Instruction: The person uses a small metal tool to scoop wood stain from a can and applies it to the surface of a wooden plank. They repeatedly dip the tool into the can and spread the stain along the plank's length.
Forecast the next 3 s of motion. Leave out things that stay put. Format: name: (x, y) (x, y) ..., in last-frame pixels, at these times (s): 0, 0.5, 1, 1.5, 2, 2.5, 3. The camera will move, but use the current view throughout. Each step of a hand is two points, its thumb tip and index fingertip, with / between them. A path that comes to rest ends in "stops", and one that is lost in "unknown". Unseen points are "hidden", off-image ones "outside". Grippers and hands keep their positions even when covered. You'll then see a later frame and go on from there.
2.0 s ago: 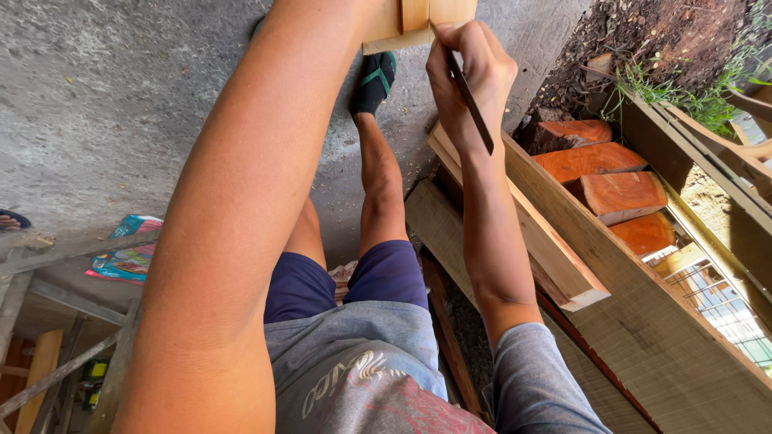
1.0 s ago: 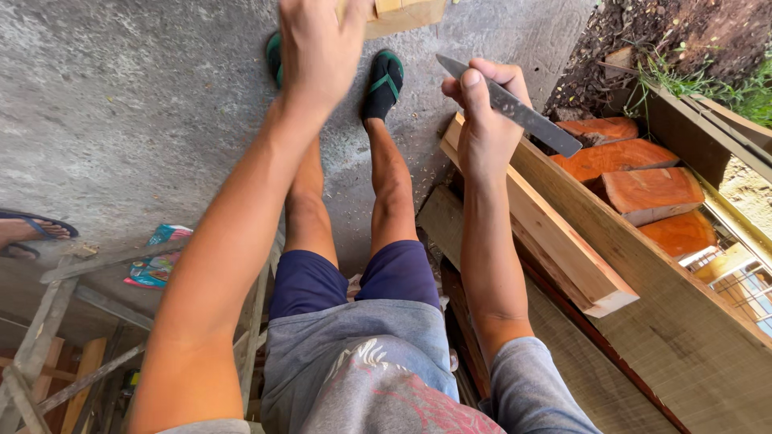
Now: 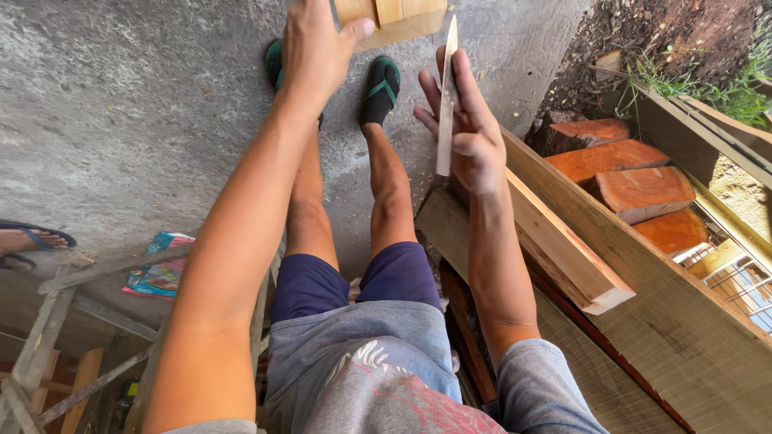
small metal knife: (448, 96) (417, 27) (414, 26) (413, 20) (416, 6) (419, 19) (418, 18)
right hand: (447, 127)/(460, 51) (423, 52)/(426, 31) (420, 55)/(423, 33) (420, 52)/(423, 27) (421, 33)/(423, 7) (425, 52)/(427, 27) (426, 46)/(427, 25)

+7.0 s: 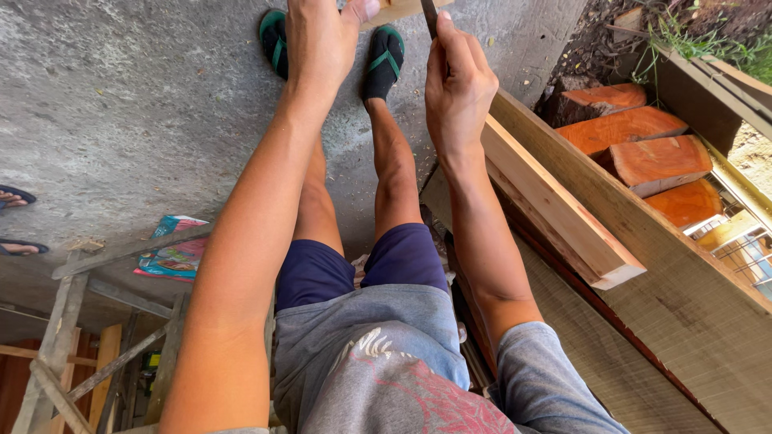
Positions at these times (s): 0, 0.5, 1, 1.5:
right hand: (439, 38)/(443, 13) (432, 16)/outside (441, 34)/(446, 8) (440, 32)/(440, 11)

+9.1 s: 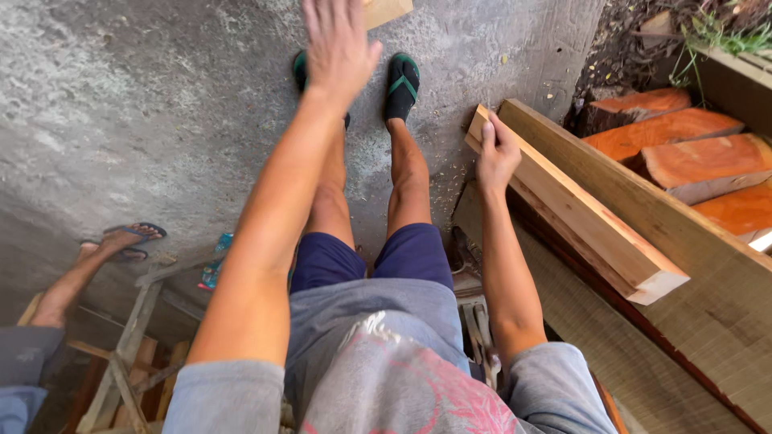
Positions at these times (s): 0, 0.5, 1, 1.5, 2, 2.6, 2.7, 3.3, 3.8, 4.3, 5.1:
small metal knife: hidden (499, 152) (486, 44) outside outside outside outside outside outside outside outside
right hand: (490, 122)/(494, 111) (497, 157)/(494, 159) (469, 53)/(478, 56) outside outside outside outside outside outside outside outside

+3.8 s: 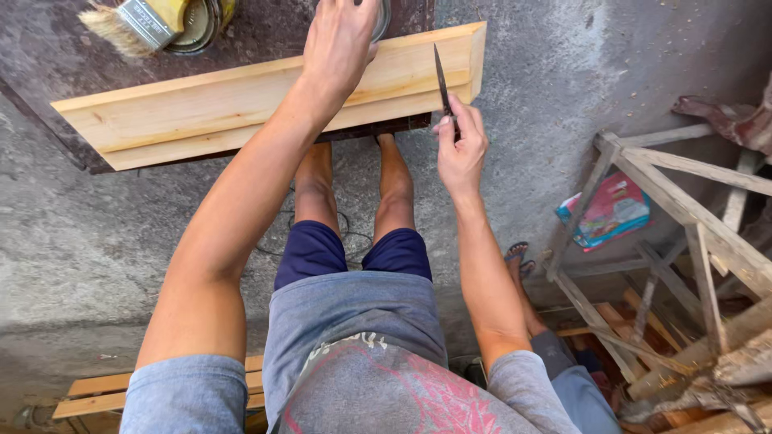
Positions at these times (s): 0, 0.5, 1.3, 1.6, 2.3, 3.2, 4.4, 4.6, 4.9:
small metal knife: (444, 90) (431, 59) (405, 59) (434, 63) (416, 13) (513, 147) (504, 145) (507, 137) (516, 139)
round silver can lid: (378, 17) (309, 32) (319, 78) (322, 74) (319, 82) (432, 45) (449, 50) stops
left hand: (374, 43)/outside (340, 58)/(299, 5) (340, 104)/(300, 49) (344, 100)/(307, 42) (341, 107)/(305, 46) (422, 72)/(440, 28) (402, 120)/(448, 112) stops
right hand: (449, 116)/(451, 92) (449, 88)/(444, 68) (421, 80)/(418, 66) (454, 95)/(451, 74) (439, 32)/(436, 30) (504, 167)/(515, 156) (499, 141)/(519, 130) (496, 142)/(518, 130) (505, 145)/(526, 133)

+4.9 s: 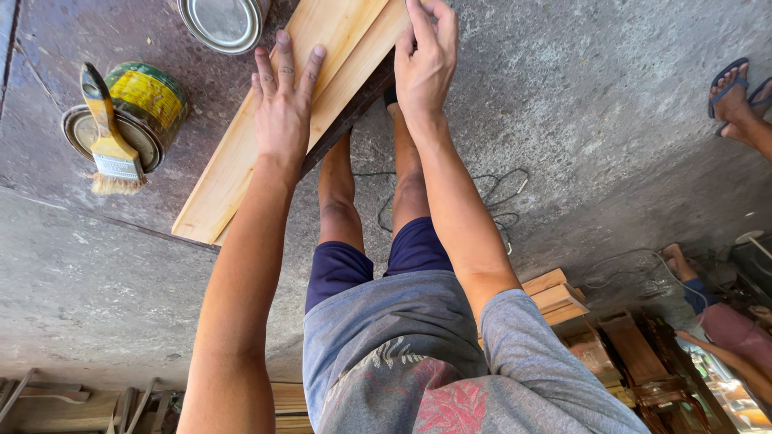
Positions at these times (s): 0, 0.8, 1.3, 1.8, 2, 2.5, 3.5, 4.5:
small metal knife: (414, 7) outside outside outside outside outside (423, 1) (152, 11)
round silver can lid: (221, 16) (221, 16) (221, 16) (221, 16) (221, 16) (221, 16) (221, 16) (169, 127)
left hand: (286, 96)/(319, 46) (284, 93)/(319, 41) (279, 95)/(317, 43) (283, 93)/(317, 44) (284, 92)/(318, 44) (285, 98)/(317, 47) (253, 52)/(203, 11) (193, 133)/(118, 112)
right hand: (413, 24)/outside (411, 23)/outside (414, 19)/outside (410, 19)/outside (408, 27)/outside (415, 20)/outside (424, 25)/outside (174, 11)/(178, 7)

